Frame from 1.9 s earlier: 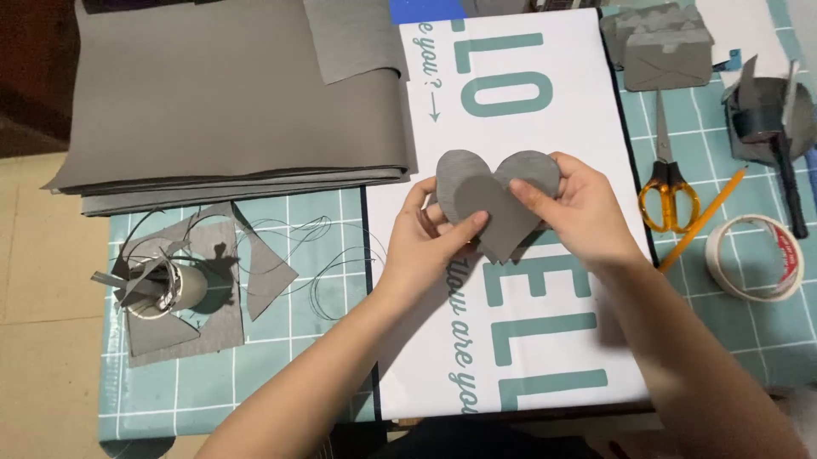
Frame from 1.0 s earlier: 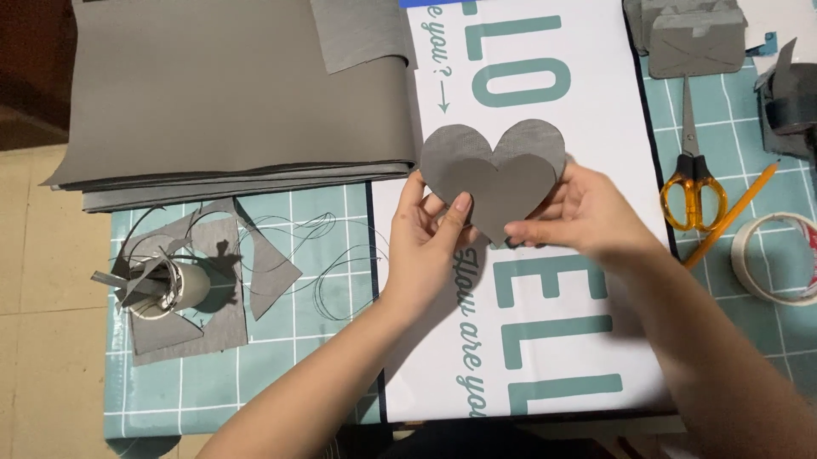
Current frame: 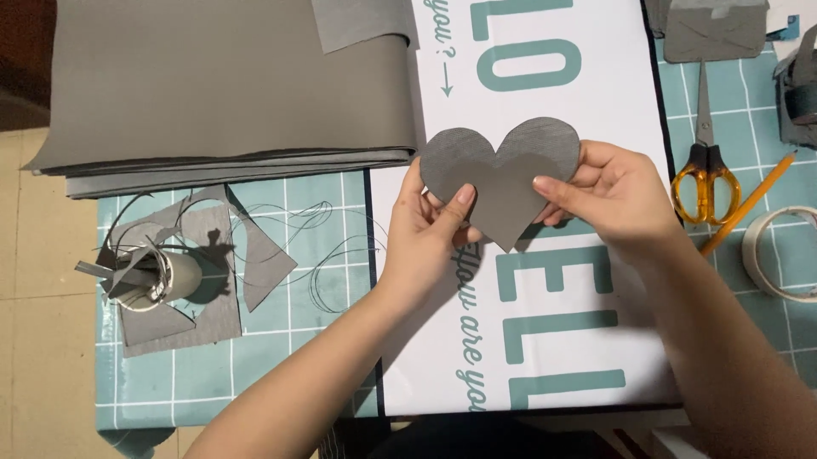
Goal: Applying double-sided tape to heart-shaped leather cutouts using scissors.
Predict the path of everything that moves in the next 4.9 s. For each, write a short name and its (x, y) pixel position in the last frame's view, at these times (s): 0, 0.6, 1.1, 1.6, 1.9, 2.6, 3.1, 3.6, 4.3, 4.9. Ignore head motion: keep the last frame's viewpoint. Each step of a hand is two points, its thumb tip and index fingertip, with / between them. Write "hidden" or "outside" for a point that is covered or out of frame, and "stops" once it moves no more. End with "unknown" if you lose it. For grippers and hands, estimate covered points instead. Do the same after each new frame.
left hand: (471, 189)/(461, 160) (488, 202)/(466, 159) (476, 194)/(453, 157) (478, 193)/(458, 167) (486, 198)/(461, 177) (481, 199)/(463, 188) (489, 200)/(473, 190) stops
right hand: (539, 186)/(535, 163) (541, 186)/(538, 164) (514, 246)/(517, 198) (516, 249)/(518, 203) (516, 254)/(516, 211) (518, 255)/(518, 214) (518, 258)/(516, 217) (519, 248)/(514, 221) (522, 247)/(518, 219) (548, 188)/(538, 183)

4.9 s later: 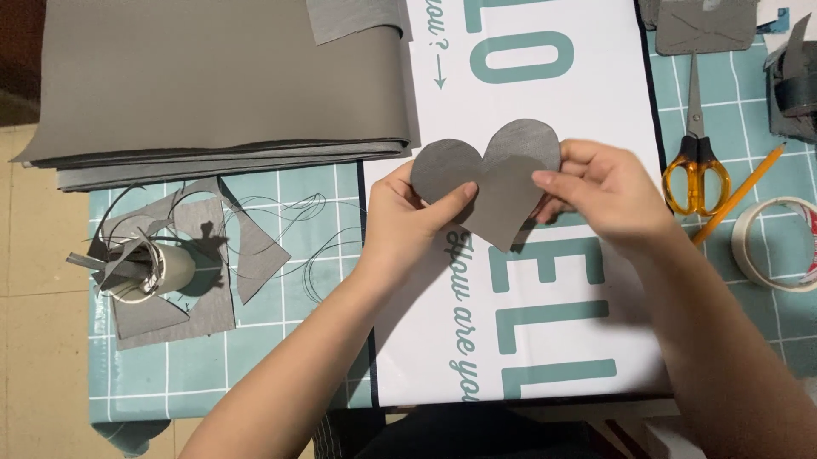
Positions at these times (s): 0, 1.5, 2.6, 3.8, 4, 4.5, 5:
stacked gray leather heart cutouts: (490, 180) (488, 184) (485, 185) (484, 187) (486, 190) (486, 192) (489, 201)
roll of white double-sided tape: (780, 244) (780, 244) (816, 223) (656, 256) (651, 255) (638, 258) (575, 340)
left hand: (481, 189)/(465, 178) (489, 233)/(510, 221) (466, 234)/(518, 206) (467, 240)/(514, 210) (488, 243)/(509, 225) (485, 249)/(503, 241) (541, 402)/(556, 396)
right hand: (539, 178)/(530, 175) (540, 210)/(561, 170) (805, 251)/(816, 247) (739, 255)/(713, 253) (730, 255)/(712, 253) (721, 259)/(700, 256) (655, 331)/(598, 304)

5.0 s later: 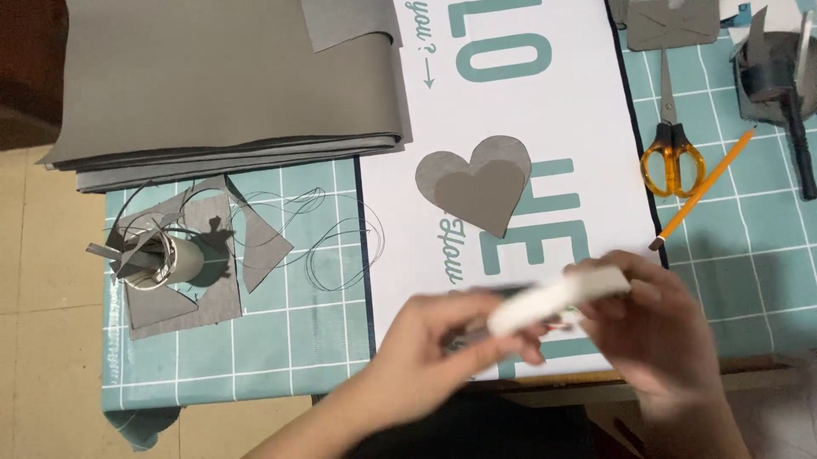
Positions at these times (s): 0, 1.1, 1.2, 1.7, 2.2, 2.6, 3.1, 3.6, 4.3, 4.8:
roll of white double-sided tape: (558, 300) (491, 295) (484, 296) (475, 297) (466, 303) (478, 311) (491, 308) (498, 301) (509, 303) (506, 255)
left hand: (523, 346)/(538, 342) (478, 350)/(489, 322) (491, 363)/(499, 345) (494, 355)/(493, 338) (481, 350)/(488, 337) (481, 355)/(488, 351) (490, 359)/(497, 350) (502, 363)/(504, 348) (519, 316)/(527, 264) (519, 294)/(536, 274)
right hand: (632, 289)/(581, 271) (538, 293)/(514, 289) (517, 290)/(483, 276) (531, 320)/(514, 308) (529, 320)/(521, 267) (537, 305)/(534, 300) (544, 312)/(552, 317) (549, 305)/(562, 306) (590, 297)/(621, 294) (642, 283)/(657, 272)

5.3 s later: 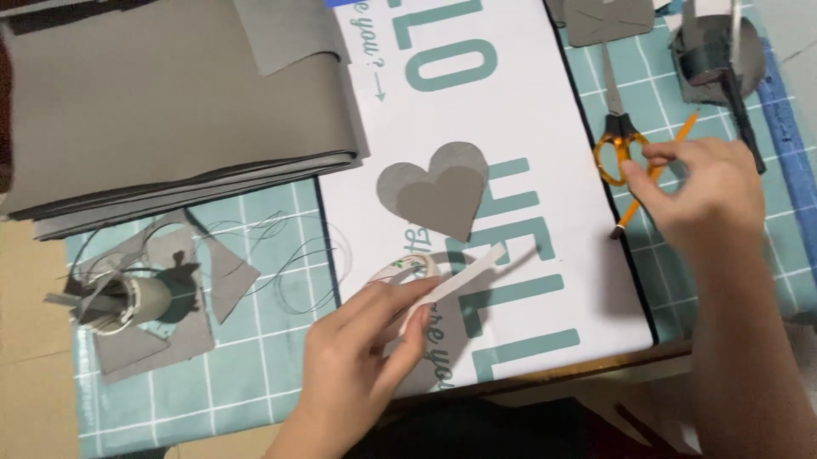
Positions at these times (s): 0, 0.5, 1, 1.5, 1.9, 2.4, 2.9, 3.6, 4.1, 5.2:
roll of white double-sided tape: (403, 283) (375, 302) (336, 299) (335, 310) (328, 310) (342, 307) (350, 292) (315, 315) (315, 315) hidden
orange-handled scissors: (617, 125) (625, 124) (547, 347) (494, 373) (497, 365) (503, 353) (541, 340) (523, 369) (478, 385) (474, 363)
cut strip of white tape: hidden hidden hidden hidden (476, 246) (476, 245) (476, 243) (368, 275) (405, 269) (378, 244)
left hand: (425, 312)/(436, 285) (409, 334)/(422, 300) (375, 329)/(377, 286) (386, 338)/(380, 296) (378, 343)/(361, 286) (368, 330)/(329, 263) (400, 333)/(411, 302) (369, 302)/(369, 296) (407, 308)/(399, 280) (381, 280)/(378, 264)
right hand: (629, 163)/(648, 158) (630, 153)/(650, 152) (539, 384)/(525, 368) (491, 425)/(513, 400) (495, 421)/(523, 398) (510, 390)/(515, 385) (545, 392)/(581, 366) (522, 424)/(532, 381) (481, 433)/(500, 424) (475, 412)/(498, 408)

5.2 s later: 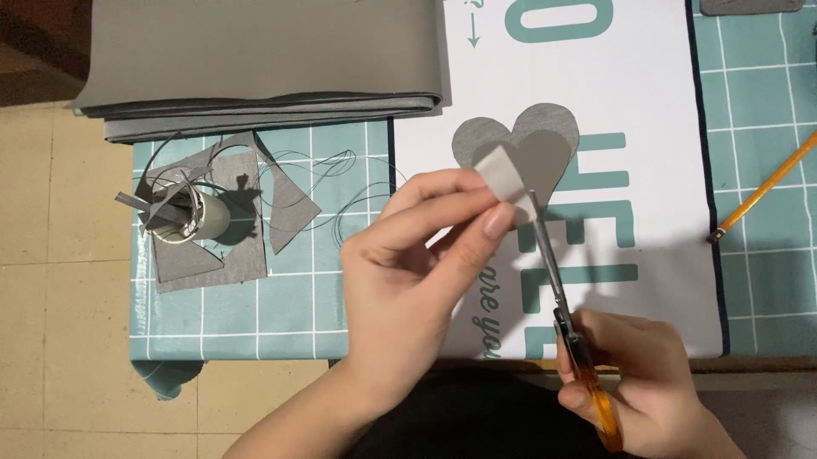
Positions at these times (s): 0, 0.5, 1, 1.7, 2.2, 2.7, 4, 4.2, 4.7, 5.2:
orange-handled scissors: (569, 331) (565, 341) (558, 342) (557, 334) (554, 330) (558, 317) (552, 331) (556, 327) (569, 323) (569, 349)
cut strip of white tape: (507, 182) (491, 182) (510, 186) (506, 185) (501, 182) (502, 177) (516, 209) (524, 219) (486, 184) (486, 184)
left hand: (501, 223)/(502, 204) (489, 217)/(472, 207) (506, 228)/(481, 216) (499, 226)/(474, 214) (494, 217)/(473, 203) (492, 205)/(489, 200) (506, 226)/(502, 224) (517, 241)/(512, 238) (479, 208)/(473, 211) (479, 208)/(474, 210)
right hand: (555, 381)/(569, 383) (551, 397)/(561, 387) (548, 400)/(562, 394) (538, 393)/(559, 385) (525, 372)/(561, 368) (539, 370)/(555, 354) (556, 395)/(540, 380) (551, 381)/(542, 378) (572, 363)/(553, 375) (569, 414)/(562, 399)

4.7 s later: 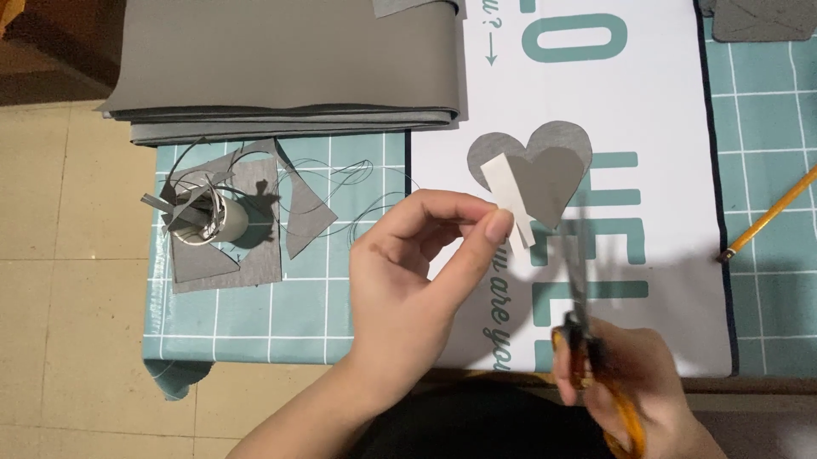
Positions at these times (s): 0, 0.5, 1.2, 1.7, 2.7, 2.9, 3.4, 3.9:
orange-handled scissors: (582, 338) (581, 363) (583, 365) (583, 367) (570, 310) (571, 308) (569, 287) (588, 288)
cut strip of white tape: (508, 200) (508, 200) (519, 207) (531, 220) (563, 238) (567, 231) (572, 217) (537, 232)
left hand: (501, 223)/(494, 225) (502, 223)/(495, 224) (505, 229)/(502, 227) (515, 242)/(512, 241) (558, 252)/(549, 252) (560, 245)/(555, 245) (561, 230)/(557, 228) (530, 243)/(526, 243)
right hand: (585, 378)/(564, 389) (581, 428)/(572, 413) (577, 425)/(584, 420) (588, 413)/(570, 413) (564, 363)/(553, 380) (565, 358)/(552, 373) (555, 342)/(558, 366) (575, 336)/(572, 368)

